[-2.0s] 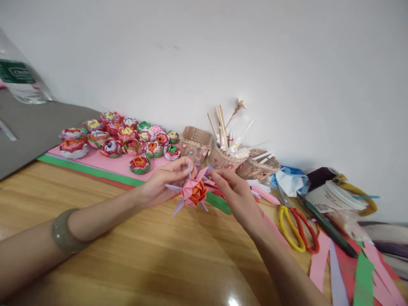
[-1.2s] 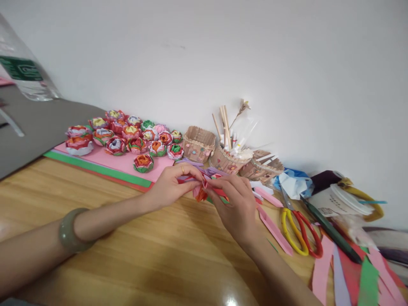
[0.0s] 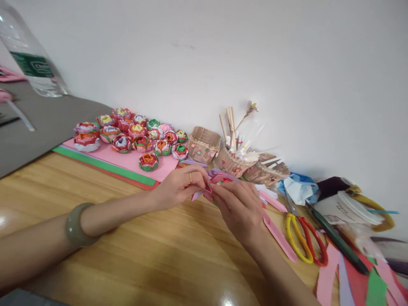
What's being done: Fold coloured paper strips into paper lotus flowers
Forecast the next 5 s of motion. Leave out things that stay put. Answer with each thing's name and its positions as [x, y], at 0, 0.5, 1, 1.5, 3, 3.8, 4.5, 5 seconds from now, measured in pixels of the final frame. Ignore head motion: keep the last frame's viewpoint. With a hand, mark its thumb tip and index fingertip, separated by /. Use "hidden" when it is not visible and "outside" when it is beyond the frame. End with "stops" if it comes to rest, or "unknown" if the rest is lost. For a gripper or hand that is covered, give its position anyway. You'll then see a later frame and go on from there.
pink, orange and lilac paper lotus flower: [208, 190] [208, 189] [208, 193] [206, 212] [198, 218] [199, 205] [204, 199] [204, 186]
left hand: [206, 185]/[202, 195] [205, 184]/[204, 194] [207, 187]/[204, 193] [211, 195]/[206, 195] [209, 195]/[205, 192] [204, 191]/[202, 191] [205, 185]/[207, 182] [200, 178]/[202, 184]
right hand: [214, 189]/[210, 187] [216, 190]/[209, 187] [213, 191]/[213, 193] [210, 194]/[213, 199] [205, 196]/[207, 200] [207, 193]/[207, 195] [214, 191]/[208, 191] [210, 186]/[212, 197]

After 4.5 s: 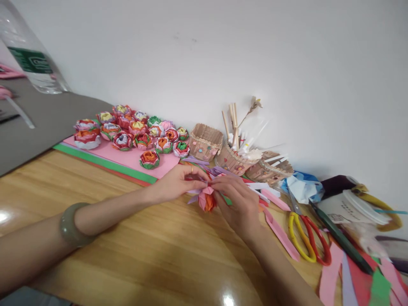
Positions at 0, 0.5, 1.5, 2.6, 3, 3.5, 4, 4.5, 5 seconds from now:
pink, orange and lilac paper lotus flower: [206, 198] [206, 185] [209, 185] [210, 210] [209, 200] [211, 198] [211, 200] stops
left hand: [208, 183]/[209, 181] [202, 177]/[204, 182] [203, 168]/[196, 171] [210, 208]/[205, 195] [207, 197]/[208, 196] [207, 198]/[210, 199] [207, 200]/[208, 202] stops
right hand: [216, 189]/[210, 189] [212, 184]/[214, 196] [234, 177]/[231, 180] [212, 197]/[208, 193] [211, 201]/[211, 196] [213, 204]/[213, 203] [216, 205]/[215, 212] stops

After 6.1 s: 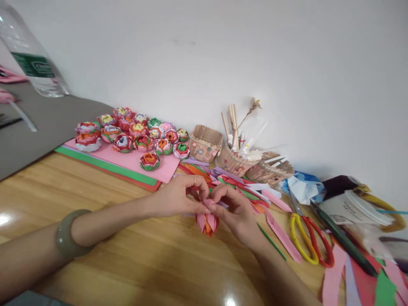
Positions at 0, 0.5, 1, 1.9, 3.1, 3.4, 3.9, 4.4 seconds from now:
pink, orange and lilac paper lotus flower: [207, 218] [206, 210] [206, 211] [208, 205] [208, 192] stops
left hand: [213, 211]/[203, 202] [210, 195]/[206, 194] [209, 197]/[207, 195] [210, 192]/[203, 194] [206, 186]/[208, 190] [204, 184]/[203, 188] [202, 182]/[200, 184] [200, 179]/[198, 181]
right hand: [208, 204]/[213, 206] [211, 193]/[213, 197] [213, 195]/[210, 198] [213, 194]/[210, 193] [212, 190]/[212, 200] [212, 189]/[215, 200] [211, 190]/[215, 201] [209, 193]/[215, 205]

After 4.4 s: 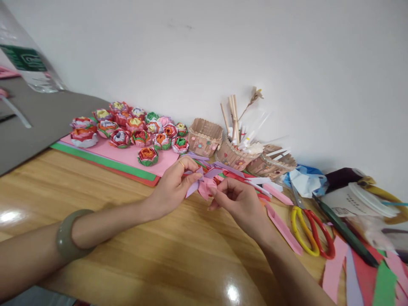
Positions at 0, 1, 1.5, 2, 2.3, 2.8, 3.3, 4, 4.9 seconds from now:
pink, orange and lilac paper lotus flower: [207, 186] [211, 181] [213, 187] [208, 191] [209, 203] [213, 203] [221, 172] [226, 166] [235, 161]
left hand: [199, 173]/[197, 175] [197, 165]/[197, 163] [209, 195]/[220, 177] [205, 191]/[218, 179] [197, 171]/[202, 169] [201, 181]/[204, 181] [220, 166]/[221, 166] [225, 159]/[233, 164] [223, 158]/[235, 153]
right hand: [208, 187]/[215, 199] [207, 192]/[212, 172] [208, 190]/[212, 173] [208, 191]/[209, 182] [225, 178]/[218, 183] [210, 183]/[207, 189] [223, 156]/[218, 162] [232, 167]/[229, 155] [242, 157]/[239, 151]

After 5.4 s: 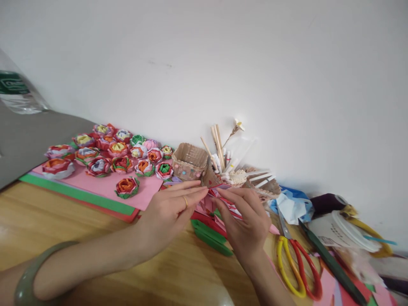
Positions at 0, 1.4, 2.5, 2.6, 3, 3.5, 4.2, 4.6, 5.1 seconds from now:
pink, orange and lilac paper lotus flower: [208, 203] [195, 223] [198, 213] [198, 202] [198, 200] [197, 196] [205, 212] stops
left hand: [196, 199]/[212, 195] [198, 201]/[200, 205] [199, 194]/[205, 196] [197, 189]/[203, 192] [193, 188]/[199, 191] [191, 182]/[192, 189] [202, 191]/[202, 192] [203, 201]/[206, 195] [201, 200]/[205, 195]
right hand: [218, 195]/[215, 193] [208, 207]/[203, 210] [214, 201]/[209, 201] [215, 198]/[212, 202] [202, 202]/[206, 216] [201, 204]/[205, 218] [216, 196]/[212, 188] [212, 203]/[206, 196] [211, 203]/[209, 201]

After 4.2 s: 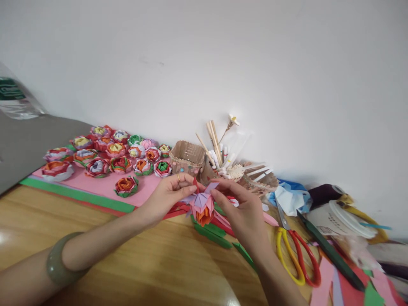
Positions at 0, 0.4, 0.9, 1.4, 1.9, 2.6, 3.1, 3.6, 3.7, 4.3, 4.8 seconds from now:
pink, orange and lilac paper lotus flower: [203, 206] [200, 206] [201, 205] [201, 219] [192, 265] [192, 275] [189, 274] [193, 270] [191, 271] [193, 249] [193, 247]
left hand: [199, 186]/[199, 187] [200, 195]/[203, 189] [199, 194]/[202, 189] [201, 203]/[204, 201] [191, 240]/[193, 240] [194, 247]/[189, 249] [190, 245]/[189, 250] [189, 245]/[187, 250] [187, 246]/[184, 252] [189, 233]/[192, 239] [184, 236]/[190, 244]
right hand: [213, 190]/[209, 183] [209, 196]/[203, 189] [208, 196]/[206, 194] [204, 207]/[207, 208] [195, 244]/[200, 241] [193, 245]/[193, 248] [195, 252]/[192, 255] [194, 246]/[191, 248] [194, 247]/[191, 252] [207, 243]/[204, 242] [194, 247]/[198, 265]

